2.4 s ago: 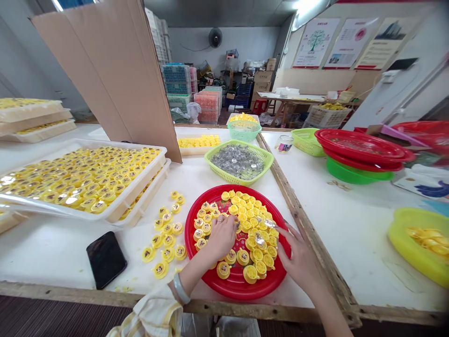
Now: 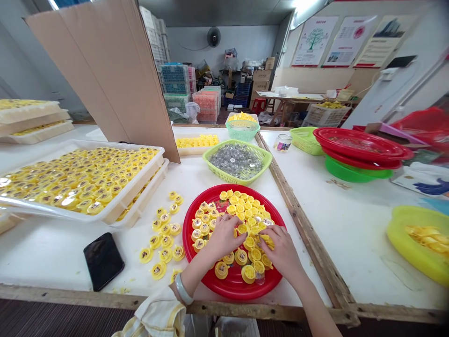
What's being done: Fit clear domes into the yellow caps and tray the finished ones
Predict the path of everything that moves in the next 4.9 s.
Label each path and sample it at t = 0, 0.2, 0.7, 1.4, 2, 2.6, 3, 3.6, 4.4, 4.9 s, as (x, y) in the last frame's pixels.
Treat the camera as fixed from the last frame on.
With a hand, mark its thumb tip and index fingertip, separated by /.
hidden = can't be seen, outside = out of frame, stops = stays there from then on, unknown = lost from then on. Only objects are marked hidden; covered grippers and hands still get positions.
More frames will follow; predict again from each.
yellow plastic cap: (241, 228) (242, 228) (247, 251) (247, 264) (249, 263) (258, 268) (253, 270) (256, 279) (241, 234) (239, 234)
clear plastic dome: hidden (268, 232) (263, 242) (252, 258) (252, 263) (262, 267) hidden hidden hidden hidden
clear plastic dome: hidden hidden hidden hidden hidden hidden hidden hidden (262, 273) (278, 267)
left hand: (246, 233)/(243, 227) (245, 233)/(244, 222) (261, 261)/(247, 250) (263, 275)/(254, 261) (252, 274)/(254, 258) (254, 293)/(261, 262) (252, 267)/(252, 260) (252, 277)/(255, 260) (240, 228)/(243, 226) (245, 272)/(250, 266)
right hand: (262, 236)/(260, 236) (268, 234)/(267, 232) (271, 249)/(269, 240) (266, 286)/(254, 262) (253, 274)/(254, 254) (262, 278)/(267, 257) (259, 285)/(268, 250) (257, 287)/(253, 269) (258, 273)/(262, 271) (282, 271)/(280, 269)

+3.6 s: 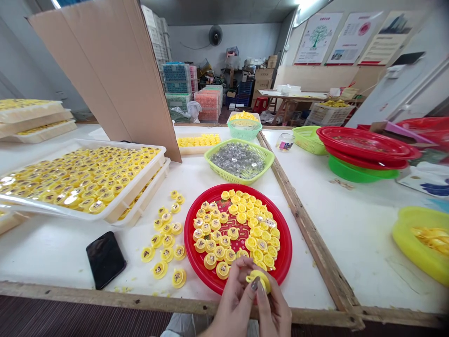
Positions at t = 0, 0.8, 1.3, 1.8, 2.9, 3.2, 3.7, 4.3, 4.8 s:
yellow plastic cap: (258, 280) (243, 234) stops
yellow plastic cap: hidden (250, 273) (250, 271) (245, 269) (254, 281) (253, 289) (257, 288) (265, 292) (258, 294)
clear plastic dome: hidden (264, 273) (280, 268) (274, 268) (256, 281) (257, 283) (259, 288) (268, 293) (258, 294)
left hand: (254, 277)/(256, 261) (242, 228)/(245, 226) (246, 272)/(252, 266) (250, 281)/(242, 257) (255, 293)/(264, 279) (260, 307)/(275, 295) (257, 303)/(272, 290) (263, 307)/(281, 301) (261, 282)/(271, 286)
right hand: (259, 287)/(255, 269) (259, 273)/(264, 271) (284, 271)/(282, 269) (278, 272)/(275, 267) (262, 290)/(256, 273) (265, 300)/(248, 282) (267, 300)/(256, 283) (272, 301)/(274, 285) (259, 301)/(307, 286)

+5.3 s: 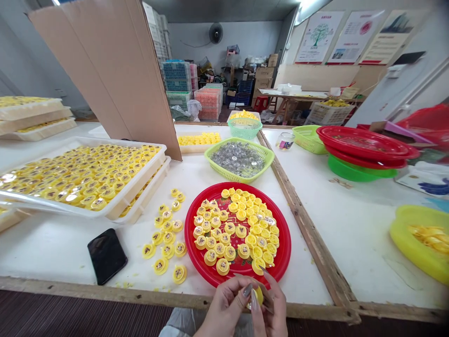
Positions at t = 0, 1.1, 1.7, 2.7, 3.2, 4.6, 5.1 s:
yellow plastic cap: (256, 296) hidden hidden hidden (239, 266) (239, 266) hidden
yellow plastic cap: (258, 266) (254, 263) (253, 270) (268, 281) (268, 278) (264, 294) (252, 261)
clear plastic dome: hidden (284, 254) (286, 267) (273, 281) (273, 280) hidden hidden
left hand: (251, 285)/(259, 293) (261, 267)/(251, 255) (256, 275)/(252, 261) (272, 295)/(276, 282) (273, 291)/(283, 274) (258, 295)/(256, 275) (252, 262)/(254, 264)
right hand: (256, 297)/(264, 273) (288, 260)/(283, 252) (290, 268)/(286, 262) (279, 283)/(270, 267) (278, 288)/(272, 272) (269, 300)/(269, 277) (273, 224)/(271, 215)

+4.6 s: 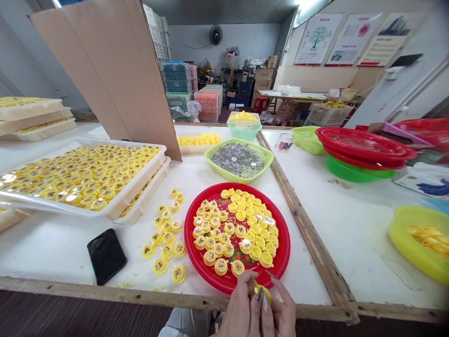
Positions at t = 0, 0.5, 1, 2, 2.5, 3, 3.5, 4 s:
yellow plastic cap: (262, 294) (251, 261) hidden hidden hidden hidden hidden (232, 278)
yellow plastic cap: (255, 252) (255, 252) (255, 252) (255, 252) (254, 256) (262, 269) (260, 277) (259, 318)
clear plastic dome: hidden hidden (267, 223) (282, 252) (281, 265) (267, 268) (265, 278) (263, 318)
left hand: (256, 295)/(255, 276) (251, 262)/(253, 264) (244, 253)/(247, 244) (253, 257)/(252, 246) (256, 266)/(258, 253) (262, 279)/(271, 265) (261, 287)/(272, 272) outside/(269, 318)
right hand: (267, 300)/(268, 277) (271, 225)/(270, 215) (268, 221)/(264, 213) (281, 260)/(282, 243) (282, 276)/(281, 256) (272, 282)/(268, 271) (270, 285)/(265, 274) (271, 331)/(286, 299)

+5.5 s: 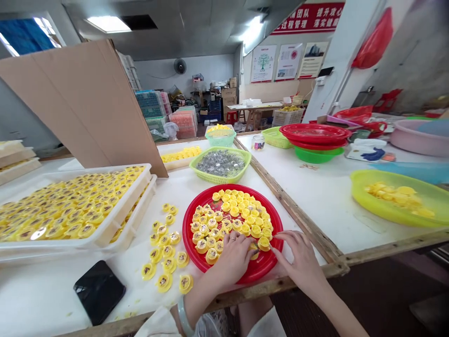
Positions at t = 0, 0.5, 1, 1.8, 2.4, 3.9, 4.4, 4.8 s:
yellow plastic cap: (254, 251) hidden hidden hidden hidden (245, 248) (245, 248) hidden
yellow plastic cap: (264, 243) (264, 243) (264, 243) (264, 246) (270, 258) (271, 274) (271, 268) (268, 248)
clear plastic dome: hidden hidden hidden (291, 242) (279, 253) (273, 273) hidden hidden
left hand: (255, 247)/(257, 243) (248, 243)/(250, 244) (268, 245)/(260, 242) (266, 250)/(261, 242) (269, 268)/(276, 253) (272, 272)/(279, 268) (268, 264)/(266, 255) (267, 243)/(272, 239)
right hand: (275, 247)/(274, 238) (267, 216)/(262, 209) (271, 208)/(264, 205) (295, 241)/(291, 236) (281, 254)/(272, 240) unknown

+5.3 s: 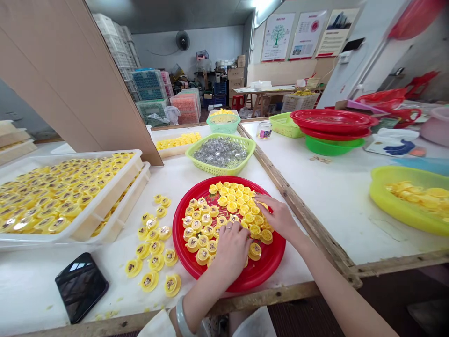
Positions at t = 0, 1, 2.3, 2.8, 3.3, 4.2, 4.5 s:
yellow plastic cap: (242, 232) (245, 236) (246, 296) (234, 323) (166, 321) outside outside
clear plastic dome: hidden (283, 239) (263, 284) hidden hidden hidden hidden
left hand: (251, 239)/(251, 238) (246, 237)/(243, 228) (275, 307)/(268, 286) (249, 325)/(256, 300) (183, 312)/(197, 296) outside outside
right hand: (259, 204)/(252, 202) (286, 237)/(280, 236) (271, 282)/(269, 265) unknown

